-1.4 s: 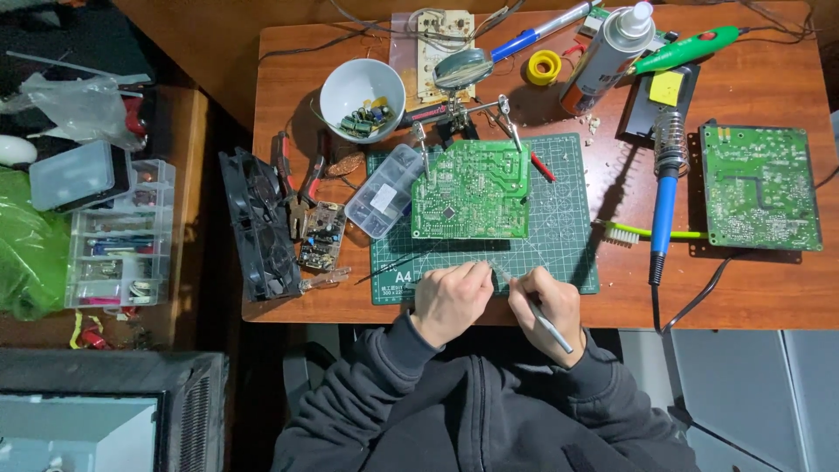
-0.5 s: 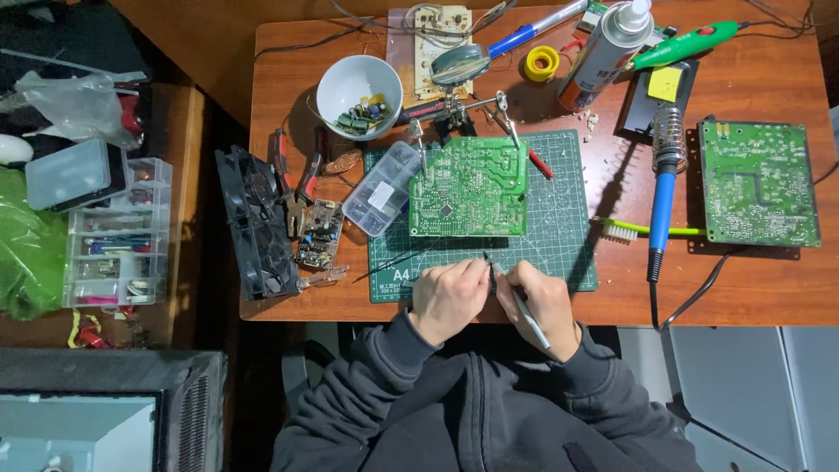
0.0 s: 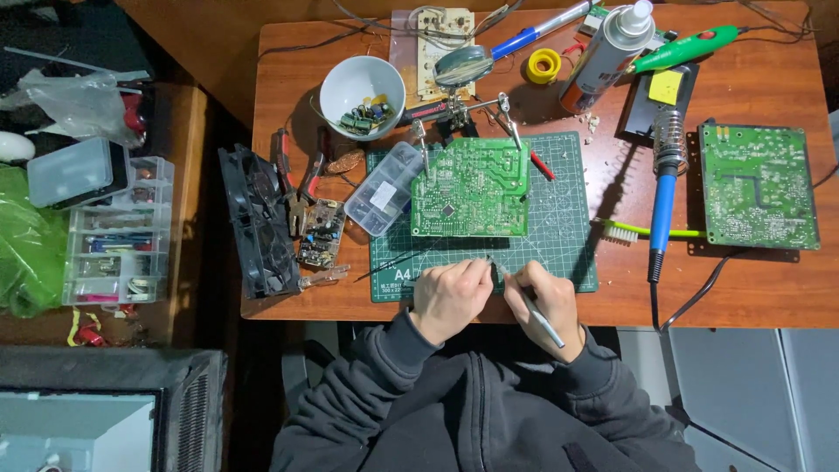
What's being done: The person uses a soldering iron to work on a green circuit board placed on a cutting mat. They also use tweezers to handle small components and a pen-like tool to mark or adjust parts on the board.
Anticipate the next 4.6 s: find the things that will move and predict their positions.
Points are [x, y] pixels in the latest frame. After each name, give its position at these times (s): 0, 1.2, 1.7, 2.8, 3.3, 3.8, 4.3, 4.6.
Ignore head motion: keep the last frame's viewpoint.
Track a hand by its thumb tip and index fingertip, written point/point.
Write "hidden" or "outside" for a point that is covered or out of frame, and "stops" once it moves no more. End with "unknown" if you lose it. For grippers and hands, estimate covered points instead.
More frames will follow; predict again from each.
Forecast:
silver craft knife: [531, 308] [534, 305] [539, 309] [583, 275] [585, 283] [559, 305] [531, 311] [527, 312]
left hand: [483, 272]/[474, 288] [482, 271]/[476, 283] [483, 267]/[479, 273] [486, 264]/[485, 267] [489, 265]/[487, 262] [489, 262]/[486, 258] [484, 265]/[482, 268] [482, 269]/[477, 264]
right hand: [506, 279]/[519, 299] [513, 274]/[524, 294] [515, 276]/[525, 295] [572, 244]/[577, 256] [571, 250]/[577, 261] [539, 273]/[545, 285] [508, 278]/[516, 297] [505, 279]/[514, 300]

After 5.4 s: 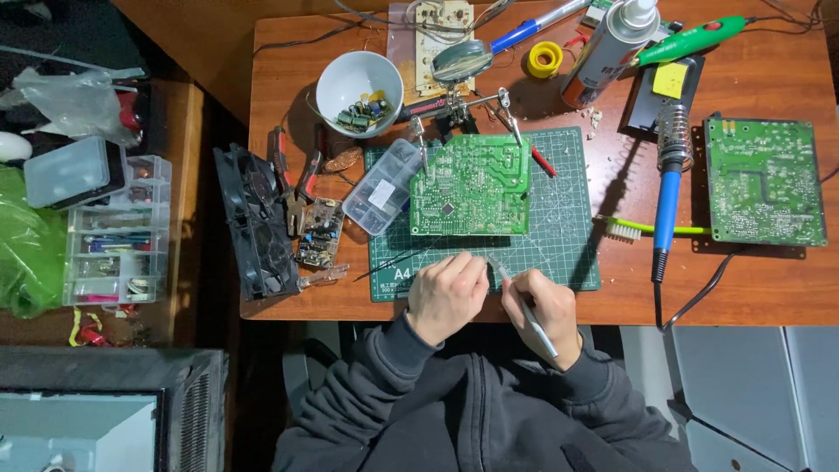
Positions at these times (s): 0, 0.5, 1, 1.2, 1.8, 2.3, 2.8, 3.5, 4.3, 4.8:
silver craft knife: [527, 311] [525, 311] [520, 303] [525, 306] [534, 306] [531, 303] [543, 306] [566, 283] [564, 304] [532, 309]
left hand: [481, 270]/[473, 283] [480, 271]/[474, 286] [481, 272]/[475, 286] [480, 269]/[473, 286] [482, 268]/[477, 281] [481, 270]/[478, 279] [482, 269]/[481, 274] [488, 267]/[488, 263] stops
right hand: [506, 279]/[517, 302] [504, 282]/[515, 300] [502, 276]/[515, 292] [507, 276]/[517, 296] [512, 270]/[522, 292] [509, 271]/[519, 293] [525, 273]/[532, 292] [550, 256]/[555, 258] [531, 274]/[536, 276] [506, 279]/[509, 282]

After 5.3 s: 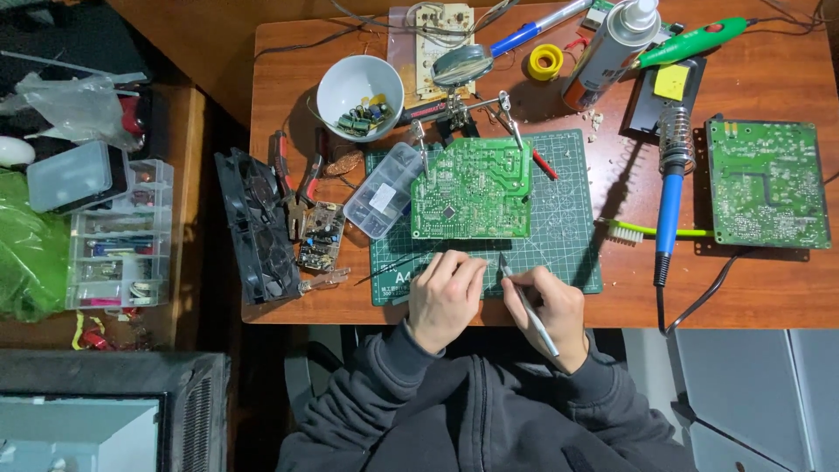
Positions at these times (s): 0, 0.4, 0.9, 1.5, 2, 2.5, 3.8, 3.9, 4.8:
silver craft knife: [530, 309] [528, 311] [517, 318] [517, 318] [517, 319] [514, 313] [519, 312] [528, 313] [578, 292]
left hand: [483, 266]/[483, 266] [486, 268]/[479, 272] stops
right hand: [507, 281]/[512, 283] [506, 284]/[510, 289] [499, 289]/[505, 297] [500, 289]/[505, 298] [501, 289]/[506, 300] [499, 285]/[503, 294] [504, 283]/[508, 295] [512, 281]/[517, 298] [561, 263]/[573, 271]

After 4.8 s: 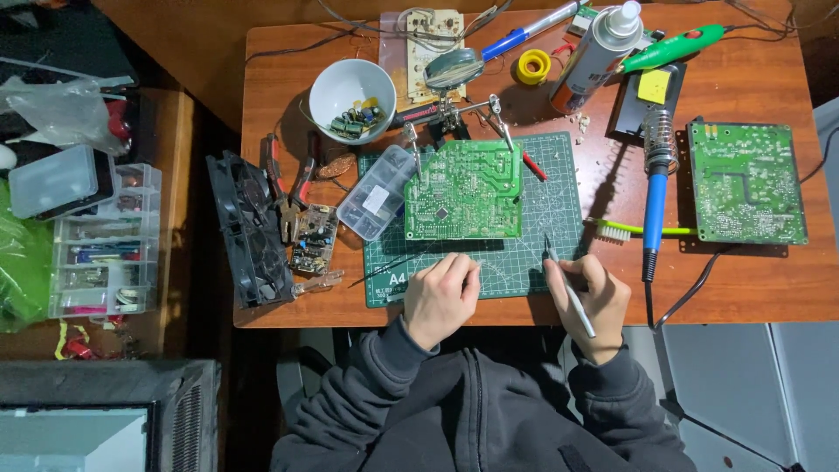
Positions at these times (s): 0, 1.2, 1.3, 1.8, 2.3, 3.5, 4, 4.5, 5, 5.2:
silver craft knife: [569, 290] [558, 297] [559, 297] [558, 295] [557, 285] [572, 303] [541, 308] [515, 317] stops
right hand: [552, 262]/[564, 270] [551, 275]/[546, 279] [552, 275]/[548, 277] [548, 275]/[545, 277] [540, 275]/[542, 258] [555, 277]/[553, 265] [513, 283]/[520, 283] [497, 292]/[503, 302] stops

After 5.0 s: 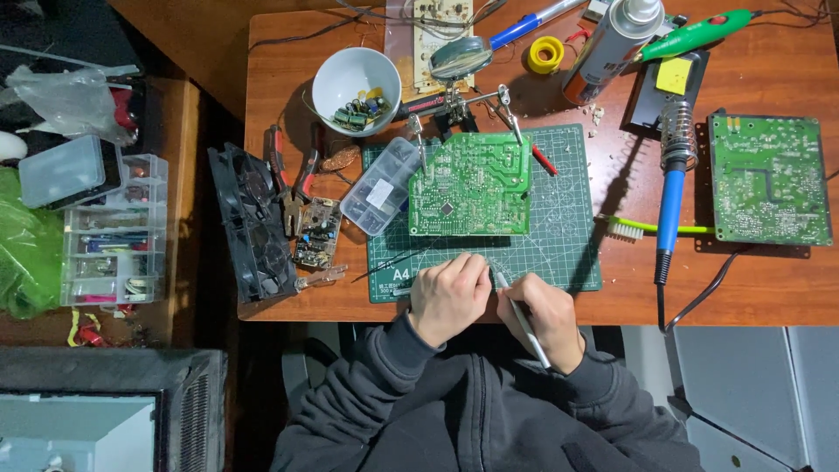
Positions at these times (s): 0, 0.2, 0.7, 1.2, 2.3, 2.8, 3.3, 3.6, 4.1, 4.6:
silver craft knife: [522, 320] [521, 320] [519, 320] [516, 317] [514, 316] [514, 311] [519, 318] [517, 314] [566, 303] [570, 296]
left hand: [486, 269]/[474, 284] [485, 270]/[474, 285] [484, 270]/[476, 285] [485, 272]/[477, 287] [485, 271]/[477, 284] [486, 272]/[476, 287] [484, 271]/[476, 286] [479, 273]/[471, 289] [470, 258]/[467, 264] [475, 260]/[473, 261]
right hand: [502, 291]/[508, 304] [503, 292]/[507, 305] [504, 292]/[508, 304] [502, 289]/[508, 301] [501, 290]/[508, 303] [502, 285]/[506, 297] [505, 290]/[512, 305] [502, 288]/[509, 300] [552, 274]/[559, 277] [557, 271]/[561, 276]

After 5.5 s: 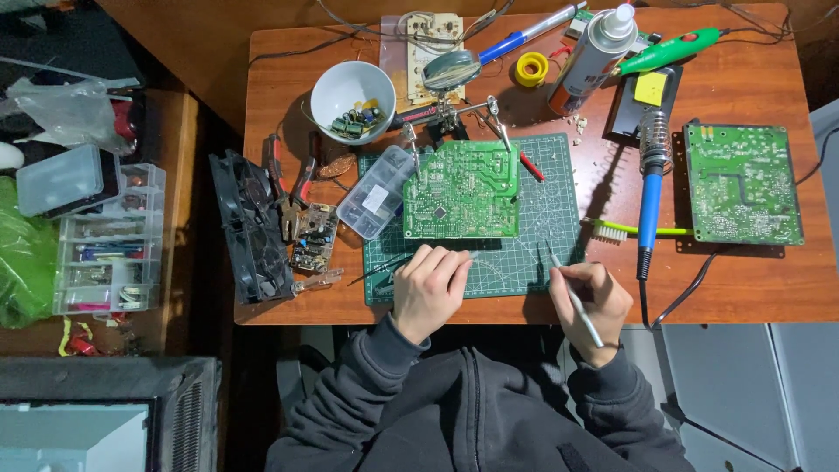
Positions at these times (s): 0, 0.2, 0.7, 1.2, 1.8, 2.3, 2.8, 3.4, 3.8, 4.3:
silver craft knife: [574, 299] [569, 297] [564, 298] [567, 298] [572, 298] [559, 292] [539, 300] [538, 300] [536, 300] [551, 301]
black tweezers: [385, 266] [385, 266] [385, 266] [385, 266] [391, 262] [459, 269] [453, 259] stops
left hand: [468, 261]/[468, 261] [468, 259]/[466, 259] [466, 261]/[463, 259] [458, 263]/[453, 261] [404, 259]/[399, 258] [462, 270]/[469, 270] [457, 260]/[466, 263] stops
right hand: [555, 267]/[558, 270] [553, 268]/[554, 266] [551, 275]/[544, 271] [549, 272]/[547, 267] [551, 270]/[550, 267] [537, 275]/[537, 273] [519, 285]/[519, 283] [518, 287]/[518, 283] [517, 286]/[515, 284] [534, 274]/[532, 272]

